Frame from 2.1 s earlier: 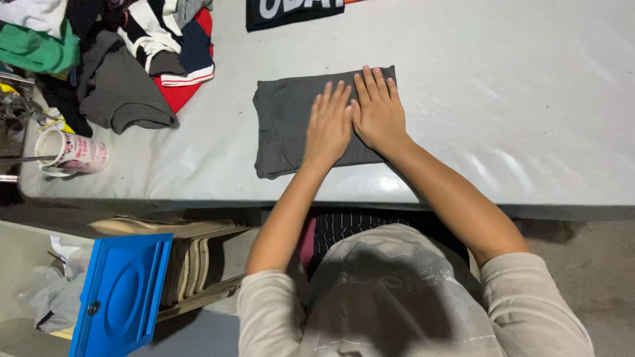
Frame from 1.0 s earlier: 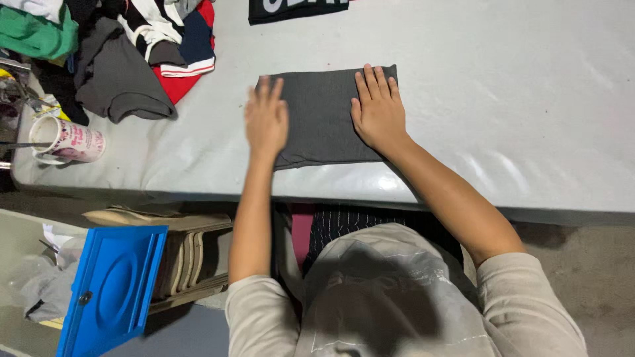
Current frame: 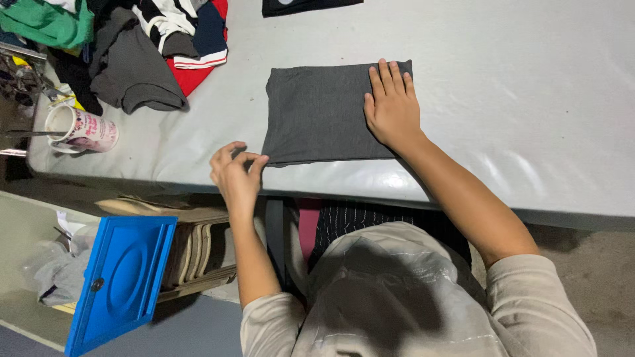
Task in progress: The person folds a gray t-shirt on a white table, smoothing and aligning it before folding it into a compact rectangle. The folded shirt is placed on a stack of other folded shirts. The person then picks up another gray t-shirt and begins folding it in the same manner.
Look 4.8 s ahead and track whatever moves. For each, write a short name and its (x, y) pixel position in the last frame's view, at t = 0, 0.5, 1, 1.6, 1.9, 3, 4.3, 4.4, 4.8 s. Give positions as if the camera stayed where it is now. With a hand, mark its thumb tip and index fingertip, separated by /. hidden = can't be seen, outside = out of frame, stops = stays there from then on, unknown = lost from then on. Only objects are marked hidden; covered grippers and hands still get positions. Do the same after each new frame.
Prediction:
gray t-shirt with smiley label: (337, 113) (331, 116) (377, 92) (382, 85) (380, 80) (374, 78) (374, 71) (375, 68) (364, 74)
left hand: (268, 157)/(260, 158) (283, 144)/(296, 129) (328, 59)/(361, 43) (358, 43)/(386, 30) (355, 45)/(382, 33) (357, 25)/(388, 17) (341, 26)/(371, 12) (342, 27)/(372, 12) (355, 26)/(388, 17)
right hand: (367, 95)/(373, 67) (379, 104)/(401, 98) (373, 127)/(373, 106) (436, 96)/(434, 62) (410, 98)/(397, 67) outside (396, 60)/(380, 52) (398, 63)/(380, 56) outside

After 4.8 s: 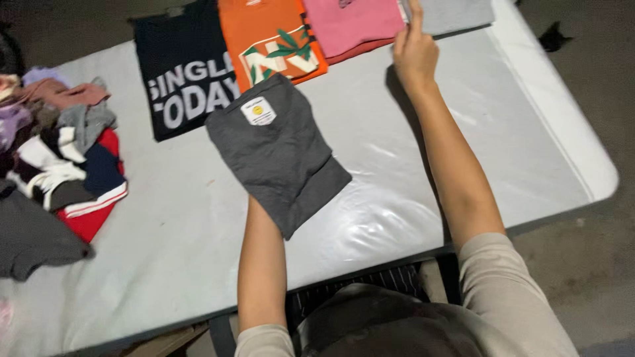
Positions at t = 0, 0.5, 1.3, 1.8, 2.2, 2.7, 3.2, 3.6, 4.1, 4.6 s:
gray t-shirt with smiley label: (278, 154) (280, 152) (318, 101) (419, 74) (449, 24) (439, 14) stops
plain gray t-shirt: (34, 236) (34, 236) (34, 236) (34, 236) (34, 236) (34, 236) (34, 236) (34, 236) (34, 236) outside
right hand: (403, 31)/(412, 2) (416, 43)/(416, 30) (333, 88)/(313, 89) (457, 26)/(423, 25) outside outside (466, 6)/outside (483, 27)/outside (329, 47)/(316, 24) (125, 188)/(86, 176)

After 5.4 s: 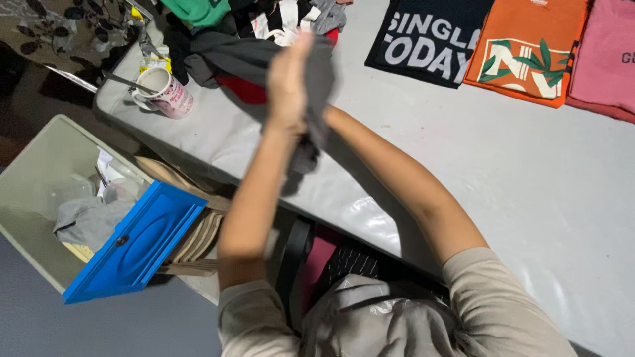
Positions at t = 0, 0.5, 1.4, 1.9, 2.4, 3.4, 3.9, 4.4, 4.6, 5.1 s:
plain gray t-shirt: (298, 84) (368, 107) (523, 118) (609, 177) (494, 218) (491, 201) (506, 195) stops
left hand: (298, 41)/(316, 37) (196, 25)/outside outside (358, 135)/(388, 128) (322, 235)/(338, 219) (403, 65)/(389, 63) (355, 81)/(343, 81) (456, 120)/(471, 104) (437, 121)/(446, 99) (420, 95)/(417, 71)

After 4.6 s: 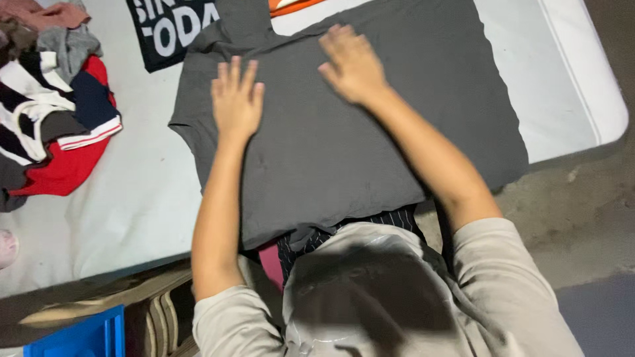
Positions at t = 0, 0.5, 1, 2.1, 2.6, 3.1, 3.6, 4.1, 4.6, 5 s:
plain gray t-shirt: (347, 121) (347, 121) (347, 121) (339, 104) (343, 109) (330, 107) (334, 110) (345, 100) stops
left hand: (260, 86)/(251, 62) (227, 74)/(206, 54) (290, 70)/(282, 46) (203, 166)/(183, 132) (150, 127)/(138, 119) (181, 61)/(167, 59) (172, 55)/(162, 50) (317, 64)/(312, 40) (221, 86)/(196, 69) (313, 112)/(306, 85)
right hand: (325, 68)/(328, 38) (397, 26)/outside (370, 33)/(380, 1) (447, 4)/outside outside outside outside (323, 57)/(327, 27) unknown

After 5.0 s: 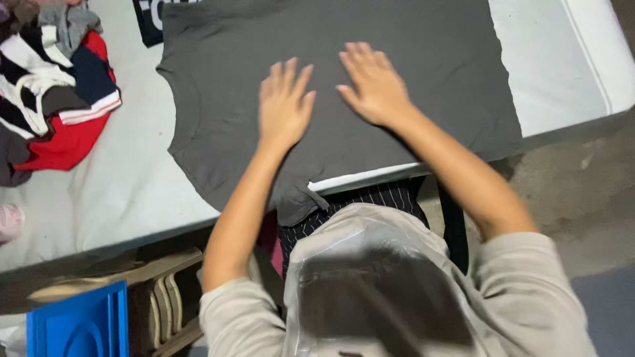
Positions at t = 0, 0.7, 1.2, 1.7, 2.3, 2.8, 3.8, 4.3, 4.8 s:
left hand: (310, 97)/(302, 68) (323, 133)/(312, 103) (253, 131)/(227, 108) (231, 64)/(216, 44) (299, 25)/(289, 1) (258, 44)/(233, 22) (320, 61)/(308, 33) (229, 153)/(198, 133) (258, 187)/(197, 175)
right hand: (346, 87)/(351, 52) (339, 132)/(342, 97) (423, 87)/(441, 57) (399, 12)/outside (322, 19)/outside outside (343, 63)/(339, 31) (428, 27)/outside (241, 156)/(208, 129)

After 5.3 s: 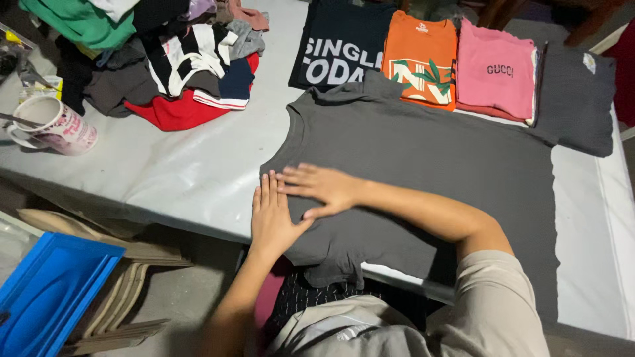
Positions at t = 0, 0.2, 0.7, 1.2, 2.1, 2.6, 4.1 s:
left hand: (313, 217)/(277, 177) (319, 213)/(279, 173) (507, 193)/(516, 130) (431, 176)/(441, 124) (505, 217)/(504, 154) (347, 168)/(338, 104) (378, 168)/(382, 101)
right hand: (308, 210)/(284, 178) (342, 153)/(334, 120) (501, 160)/(531, 137) (498, 170)/(527, 149) (503, 170)/(530, 149) (504, 163)/(537, 137) (454, 183)/(478, 137)

